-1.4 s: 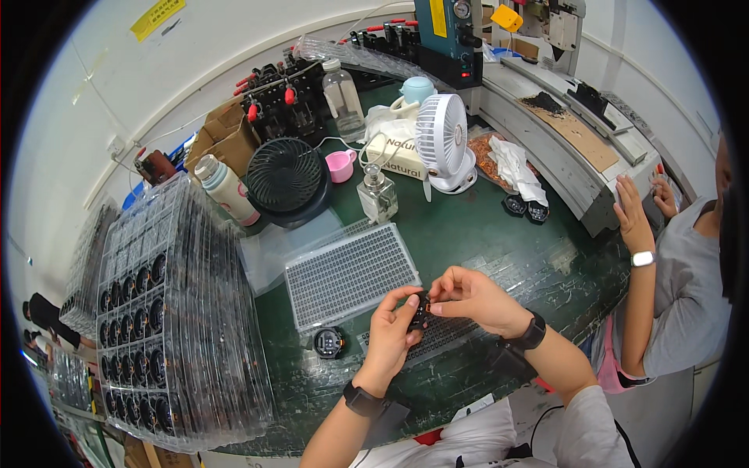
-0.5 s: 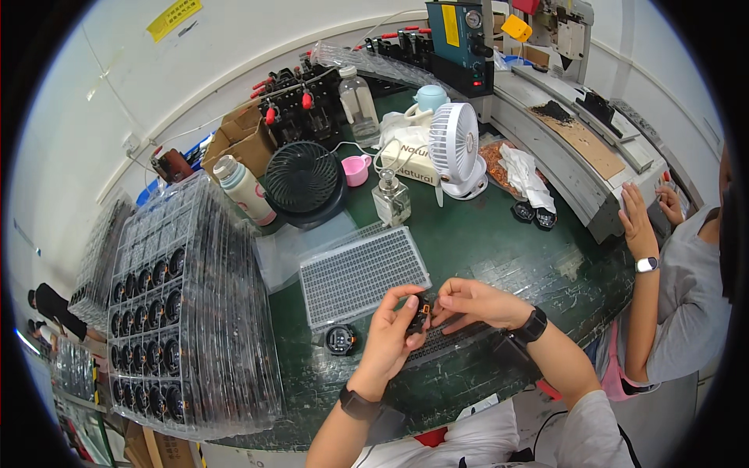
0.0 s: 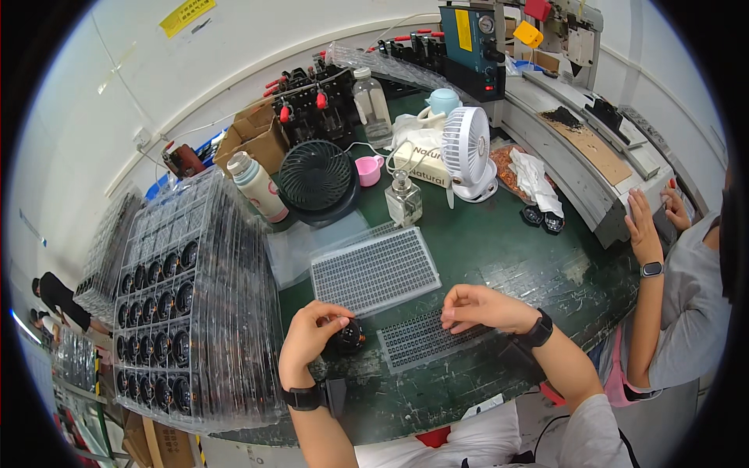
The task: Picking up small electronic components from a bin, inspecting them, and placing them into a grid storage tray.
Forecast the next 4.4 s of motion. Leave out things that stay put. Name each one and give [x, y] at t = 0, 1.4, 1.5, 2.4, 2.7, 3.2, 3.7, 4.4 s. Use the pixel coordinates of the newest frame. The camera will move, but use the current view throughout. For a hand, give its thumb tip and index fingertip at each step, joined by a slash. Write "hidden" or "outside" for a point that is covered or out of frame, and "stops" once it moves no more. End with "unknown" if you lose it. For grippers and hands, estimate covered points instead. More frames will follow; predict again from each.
black round watch case with orange buttons: [348, 333] [353, 329] [345, 325] [340, 294] stops
left hand: [345, 321]/[348, 313] [362, 347]/[347, 323] [358, 342]/[342, 316] [354, 304]/[327, 278] [355, 302]/[322, 275] [351, 298]/[320, 274] [417, 333]/[411, 304] [411, 333]/[408, 316]
right hand: [448, 312]/[447, 314] [453, 315]/[447, 316] [458, 300]/[454, 302] [474, 308]/[470, 292] [467, 308]/[463, 293] [456, 313]/[453, 299] [461, 314]/[457, 301] [464, 319]/[461, 304]

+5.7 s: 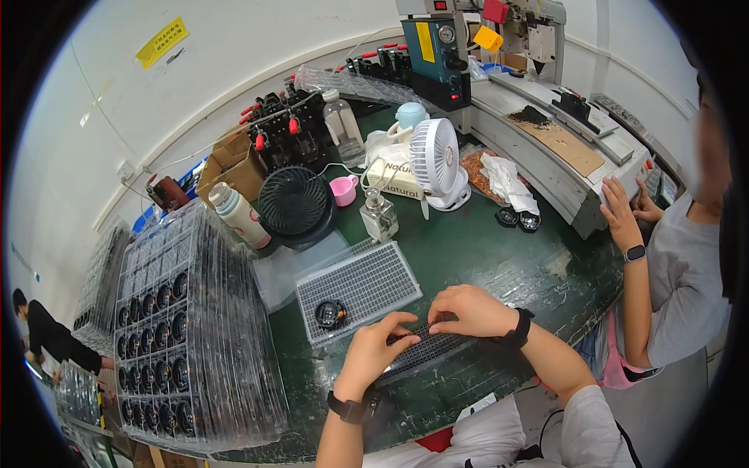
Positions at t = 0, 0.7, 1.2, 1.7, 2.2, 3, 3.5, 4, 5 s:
narrow clear grid strip of small components: [421, 346] [422, 340] [413, 342] [405, 348] [404, 350] [402, 354] [419, 336] stops
left hand: [416, 341]/[411, 321] [395, 339]/[388, 332] [371, 341]/[365, 336] [364, 352]/[350, 351] [363, 358]/[343, 359] [433, 354]/[429, 334] [434, 350]/[439, 316] [430, 353]/[433, 323] [432, 350]/[432, 321]
right hand: [435, 333]/[435, 321] [441, 323]/[442, 312] [451, 310]/[452, 301] [441, 320]/[452, 312] [448, 326]/[454, 312] [448, 329]/[454, 312] [447, 322]/[451, 310] [442, 315]/[441, 304] [440, 314]/[440, 312]

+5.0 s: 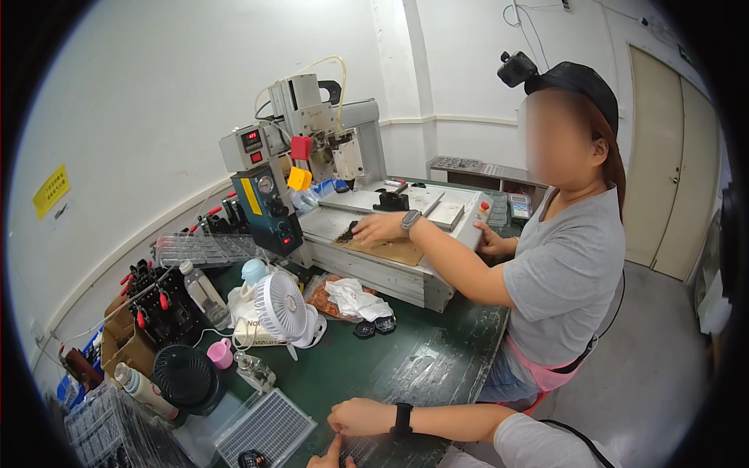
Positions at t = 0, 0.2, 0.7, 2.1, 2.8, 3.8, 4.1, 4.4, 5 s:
right hand: [344, 430]/[343, 428] [344, 431]/[342, 428] [343, 429]/[341, 426] [341, 430]/[338, 425] [340, 430]/[341, 428] [351, 424]/[348, 420] [354, 418]/[351, 415] [357, 415]/[353, 414] [358, 409]/[352, 407]

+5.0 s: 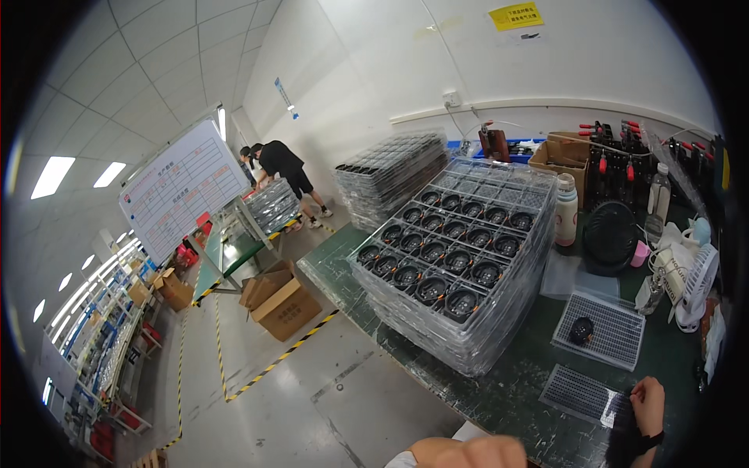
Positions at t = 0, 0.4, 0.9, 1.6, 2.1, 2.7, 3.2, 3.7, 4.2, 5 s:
right hand: [635, 400]/[639, 395] [636, 400]/[640, 393] [634, 396]/[636, 391] [638, 379]/[640, 377] [636, 383]/[638, 380] [634, 388]/[636, 384] [633, 389]/[636, 385] [633, 392]/[636, 389] [633, 396]/[636, 393] [632, 398]/[636, 395]

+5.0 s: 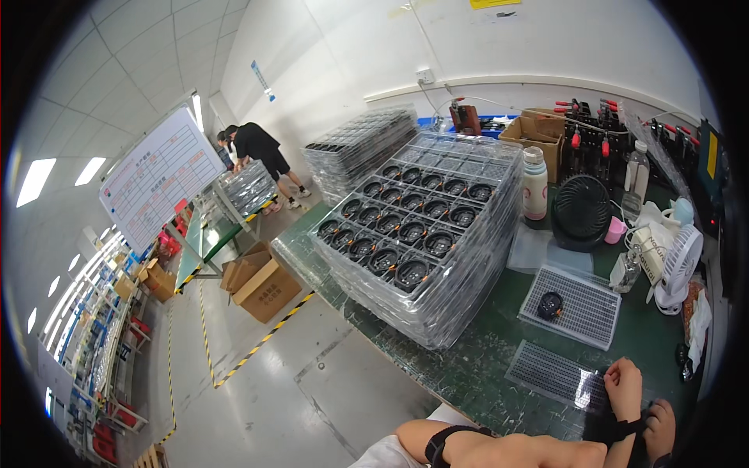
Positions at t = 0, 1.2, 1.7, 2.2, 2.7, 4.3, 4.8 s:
right hand: [610, 378]/[614, 375] [649, 416]/[651, 413] [640, 408]/[643, 403] [590, 363]/[594, 350] [608, 351]/[606, 350] [600, 359]/[601, 353] [598, 358]/[600, 353]

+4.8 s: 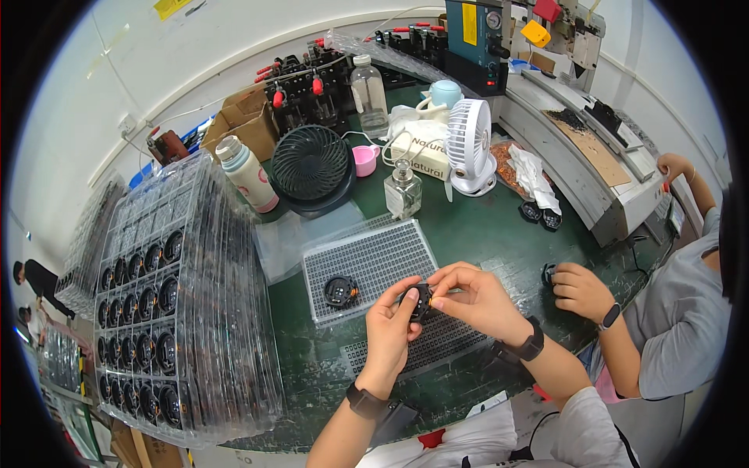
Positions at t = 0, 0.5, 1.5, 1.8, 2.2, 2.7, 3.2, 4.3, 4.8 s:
black round watch case with orange buttons: [418, 302] [417, 301] [340, 281] [337, 288] stops
black round watch case with orange buttons: [549, 276] [549, 276] [562, 278] [553, 276] [467, 301] [414, 303] [420, 304] [387, 293] [389, 293]
left hand: [413, 291]/[418, 279] [413, 288]/[417, 275] [326, 271]/[320, 270] [325, 274]/[316, 269] [416, 299]/[408, 278] [407, 290]/[408, 281] [412, 294]/[417, 285] [378, 283]/[384, 272] [381, 282]/[388, 273]
right hand: [438, 304]/[437, 298] [439, 304]/[446, 291] [567, 290]/[568, 254] [556, 296]/[555, 260] [479, 318]/[474, 283] [471, 311]/[467, 300] [467, 308]/[468, 304] [439, 333]/[434, 327] [436, 330]/[434, 325]

